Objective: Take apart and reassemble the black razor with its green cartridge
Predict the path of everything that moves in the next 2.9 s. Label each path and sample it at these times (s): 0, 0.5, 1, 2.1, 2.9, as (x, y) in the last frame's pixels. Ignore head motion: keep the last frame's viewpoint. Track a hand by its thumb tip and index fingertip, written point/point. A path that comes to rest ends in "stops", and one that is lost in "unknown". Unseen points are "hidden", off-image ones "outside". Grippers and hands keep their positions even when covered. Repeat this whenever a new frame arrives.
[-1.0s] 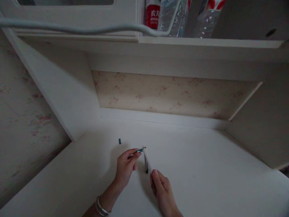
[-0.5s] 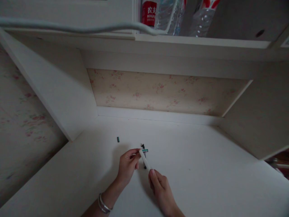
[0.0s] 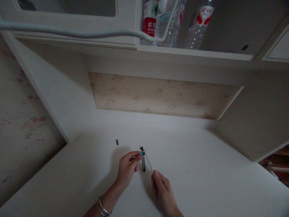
green razor cartridge: (142, 154) (144, 153) (145, 154) (151, 163) (168, 164)
white toothbrush with dark bristles: (162, 159) (176, 155) (187, 156) (190, 161) (190, 161)
left hand: (142, 154)/(141, 153) (142, 155)/(141, 153) (143, 156)/(142, 154) (150, 164)/(152, 164) (152, 168)/(153, 163)

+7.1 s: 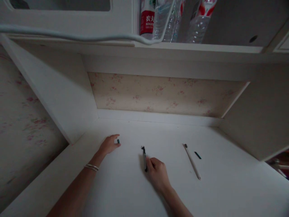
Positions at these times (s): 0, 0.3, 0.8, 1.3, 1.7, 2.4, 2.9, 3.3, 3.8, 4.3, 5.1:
black and silver razor handle: (145, 160) (145, 160) (145, 156) (157, 159) (154, 163) (160, 162) (160, 163) (160, 164) (153, 168) (152, 171) (153, 168)
green razor cartridge: (118, 141) (118, 141) (138, 148) (140, 151) (140, 150) (147, 155) (150, 159) (150, 161) (145, 154) (145, 155) (148, 156)
left hand: (119, 144)/(119, 136) (120, 144)/(120, 136) (139, 152)/(135, 142) (142, 155)/(137, 144) (139, 153)/(140, 146) (142, 154)/(147, 150) (145, 159)/(151, 155) (146, 160)/(152, 160) (141, 157)/(147, 152) (143, 159)/(148, 154) (145, 160)/(150, 154)
right hand: (148, 157)/(149, 169) (148, 158)/(147, 163) (145, 156)/(145, 155) (157, 153)/(155, 153) (152, 159)/(151, 153) (150, 162)/(150, 154) (152, 161)/(149, 164) (152, 163)/(149, 163) (153, 163)/(150, 174) (151, 163)/(151, 176) (152, 161)/(151, 173)

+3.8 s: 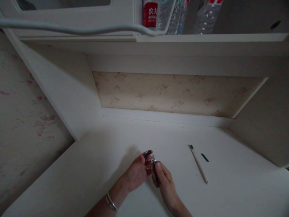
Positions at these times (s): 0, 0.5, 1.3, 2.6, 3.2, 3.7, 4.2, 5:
black and silver razor handle: (155, 169) (155, 172) (155, 169) (156, 166) (155, 173) (156, 174) (157, 175) (155, 167)
left hand: (144, 156)/(150, 152) (145, 158)/(151, 153) (148, 160)/(153, 154) (148, 161)/(154, 155) (146, 164)/(153, 159) (146, 164)/(153, 157) (145, 163)/(151, 154) (144, 158)/(146, 147)
right hand: (156, 164)/(153, 175) (154, 163)/(154, 177) (155, 161)/(154, 174) (155, 160)/(152, 172) (154, 162)/(150, 174) (153, 161)/(150, 173) (153, 163)/(149, 173) (150, 166)/(147, 165)

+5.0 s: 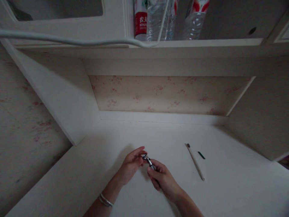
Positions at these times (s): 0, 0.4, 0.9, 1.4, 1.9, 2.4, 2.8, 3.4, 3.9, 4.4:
black and silver razor handle: (152, 166) (153, 167) (146, 168) (147, 169) (148, 163) (157, 157) (179, 155) (191, 154) (184, 155) (189, 160)
green razor cartridge: (145, 156) (147, 151) (142, 153) (143, 153) (146, 151) (157, 145) (175, 147) (187, 148) (180, 149) (181, 149)
left hand: (142, 159)/(143, 148) (142, 158)/(144, 150) (143, 156)/(146, 153) (143, 156)/(145, 153) (144, 156)/(146, 151) (144, 155)/(147, 153) (145, 158)/(147, 152) (146, 160)/(148, 154) stops
right hand: (148, 166)/(145, 165) (151, 159)/(147, 164) (149, 160)/(144, 165) (148, 160)/(143, 166) (147, 163)/(146, 159) (155, 156)/(155, 155) (180, 156)/(178, 154) (192, 157)/(191, 158) (189, 154)/(188, 155) (200, 157)/(201, 161)

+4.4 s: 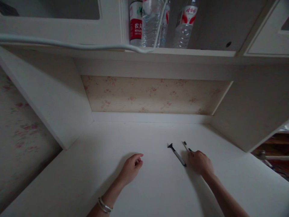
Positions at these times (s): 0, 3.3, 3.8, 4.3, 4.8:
left hand: (142, 161)/(144, 156) (142, 161)/(145, 159) (143, 161)/(145, 161) (143, 160)/(145, 161) (144, 157)/(145, 165)

